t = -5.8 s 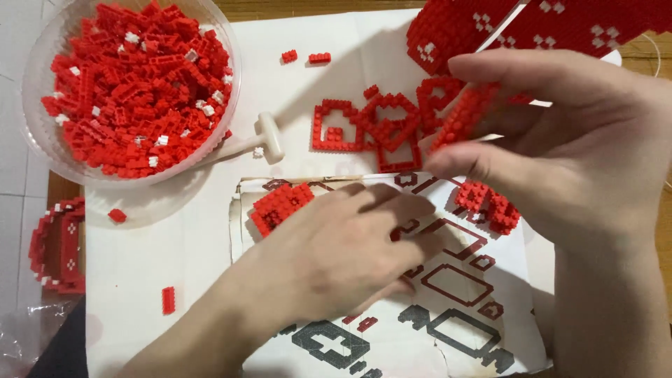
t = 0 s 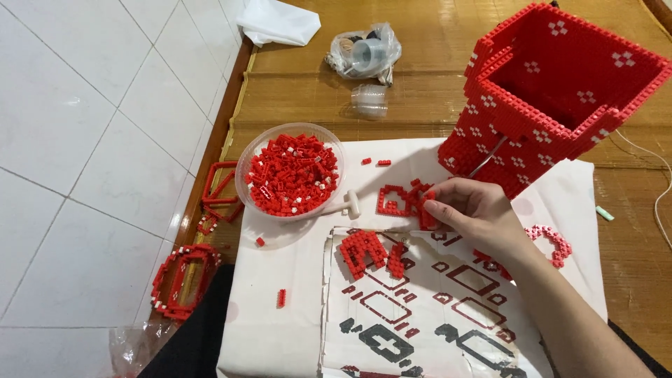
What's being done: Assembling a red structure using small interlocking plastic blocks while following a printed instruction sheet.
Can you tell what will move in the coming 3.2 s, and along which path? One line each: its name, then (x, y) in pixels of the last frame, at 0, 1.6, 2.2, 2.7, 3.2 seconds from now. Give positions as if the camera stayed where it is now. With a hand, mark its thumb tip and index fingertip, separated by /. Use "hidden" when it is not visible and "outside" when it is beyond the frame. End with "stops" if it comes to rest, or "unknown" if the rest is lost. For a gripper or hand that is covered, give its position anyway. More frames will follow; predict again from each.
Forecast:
flat red block panel: (427, 209) (428, 205) (454, 186) stops
small red block plate: (396, 259) (396, 259) hidden hidden (406, 182)
right hand: (428, 206)/(425, 202) (429, 202)/(426, 195) (460, 182)/(455, 176) (466, 183)/(461, 176) (459, 186)/(449, 185)

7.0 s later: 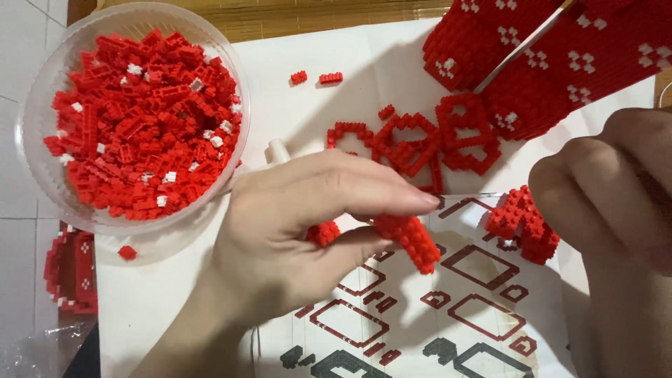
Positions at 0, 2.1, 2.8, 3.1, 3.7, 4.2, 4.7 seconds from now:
flat red block panel: hidden hidden (524, 114) (516, 118) outside (541, 225) (441, 207)
small red block plate: (410, 239) (350, 273) (363, 290) (366, 282) (374, 315) (389, 307) (393, 230)
left hand: (404, 231)/(417, 207) (336, 358)/(386, 226) (367, 318)/(379, 277) (379, 318)/(378, 260) (383, 347)/(384, 288) (401, 324)/(407, 291) (407, 247)/(399, 218)
right hand: outside outside (507, 141)/(496, 132) (510, 142)/(484, 138) outside (510, 262)/(509, 254) (456, 222)/(426, 213)

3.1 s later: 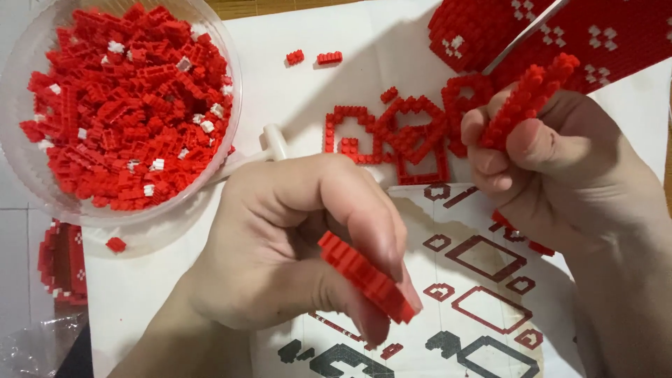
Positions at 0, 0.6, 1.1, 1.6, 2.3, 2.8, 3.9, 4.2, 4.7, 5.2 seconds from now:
flat red block panel: (528, 100) outside (560, 215) (448, 196) (407, 161) (392, 159) (466, 204) (447, 221) (463, 256) (436, 230)
small red block plate: (366, 277) (376, 316) (392, 306) (395, 220) (386, 170) (372, 158) (438, 197) (430, 203) (453, 236) (428, 218)
U-shaped red block assembly: (522, 233) (522, 233) (522, 233) (522, 233) (522, 233) (522, 233) (522, 233) (534, 206) (512, 220) (477, 224)
left hand: (381, 318)/(380, 254) (386, 352)/(387, 285) (406, 325)/(412, 288) (411, 238)/(403, 207) (380, 183)/(375, 130) (395, 202)/(385, 136) (463, 225)/(459, 197) (450, 211)/(440, 209) (470, 244)/(458, 206) (441, 227)/(427, 195)
right hand: (521, 125)/(491, 122) outside (525, 255)/(522, 246) (464, 211)/(431, 202) (426, 190)/(422, 180) (414, 203)/(409, 175) (491, 244)/(492, 184) (544, 236)/(565, 164) (538, 275)/(499, 170) (522, 254)/(465, 177)

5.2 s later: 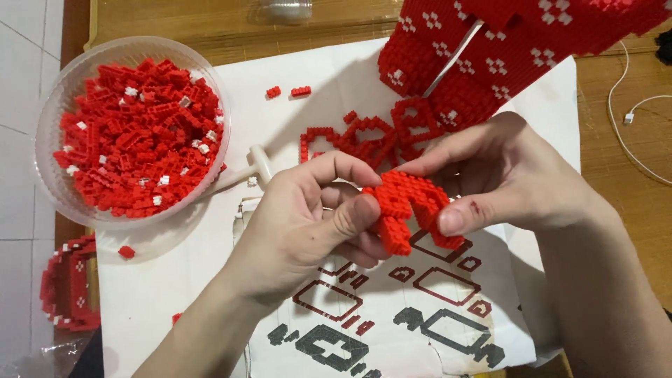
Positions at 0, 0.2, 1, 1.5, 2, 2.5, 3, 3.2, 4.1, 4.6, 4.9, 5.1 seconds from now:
flat red block panel: (378, 210) (379, 205) (377, 192) (373, 181) (368, 184) (367, 182) (367, 184) (367, 184) (381, 190) (385, 200) (387, 200) (399, 191)
small red block plate: (372, 202) (374, 200) (371, 187) (369, 176) (362, 177) (361, 175) (362, 177) (362, 177) (368, 185) (374, 198) (375, 197) (396, 185)
U-shaped red block assembly: (416, 208) (415, 205) (412, 183) (402, 178) (402, 179) (398, 179) (396, 179) (397, 180) (410, 232) stops
left hand: (374, 202)/(375, 188) (371, 193)/(375, 182) (372, 196)/(384, 162) (373, 195)/(380, 154) (370, 194)/(374, 161) (370, 189)/(373, 154) (374, 194)/(373, 158) (374, 196)/(373, 157) (367, 186)/(369, 164) (396, 218)/(381, 181) (391, 216)/(376, 168) (392, 219)/(381, 168)
right hand: (444, 224)/(405, 174) (443, 224)/(404, 173) (424, 214)/(416, 148) (393, 207)/(394, 141) (397, 201)/(398, 140) (396, 193)/(391, 139) (396, 192)/(390, 143) (397, 194)/(391, 143) (403, 214)/(382, 155) (393, 222)/(383, 188) (393, 227)/(377, 180) (399, 208)/(413, 165)

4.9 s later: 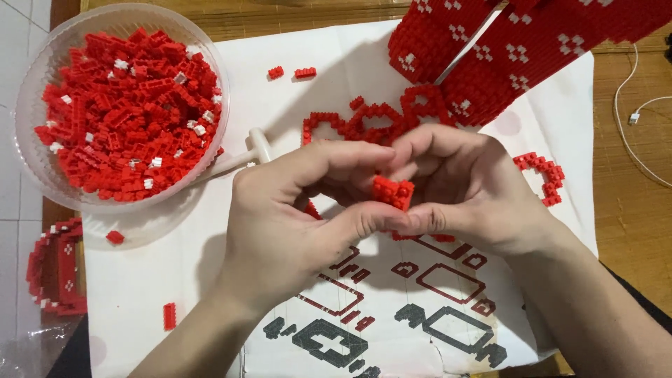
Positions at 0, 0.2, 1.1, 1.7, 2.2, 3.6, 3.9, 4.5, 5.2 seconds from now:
flat red block panel: (397, 193) (410, 184) (389, 190) (390, 198) (386, 204) (396, 193) (398, 189) (393, 196) (402, 204)
small red block plate: (384, 190) (408, 178) (385, 182) (385, 190) (380, 200) (383, 190) (385, 191) (385, 190) (397, 198)
U-shaped red block assembly: (422, 231) (422, 231) (433, 195) (428, 194) (420, 193) (441, 196) (450, 186) (430, 187) (446, 201)
left hand: (402, 211)/(387, 159) (403, 214)/(393, 158) (388, 198)/(398, 158) (392, 204)/(395, 158) (390, 188)/(389, 164) (383, 201)/(392, 157) (401, 228)/(397, 158) (395, 194)/(391, 147) (401, 229)/(391, 171)
right hand: (401, 223)/(386, 172) (409, 203)/(427, 157) (429, 202)/(440, 153) (416, 192)/(426, 133) (411, 182)/(392, 162) (432, 218)/(431, 182) (424, 207)/(440, 165) (411, 176)/(402, 156) (450, 164)/(398, 157)

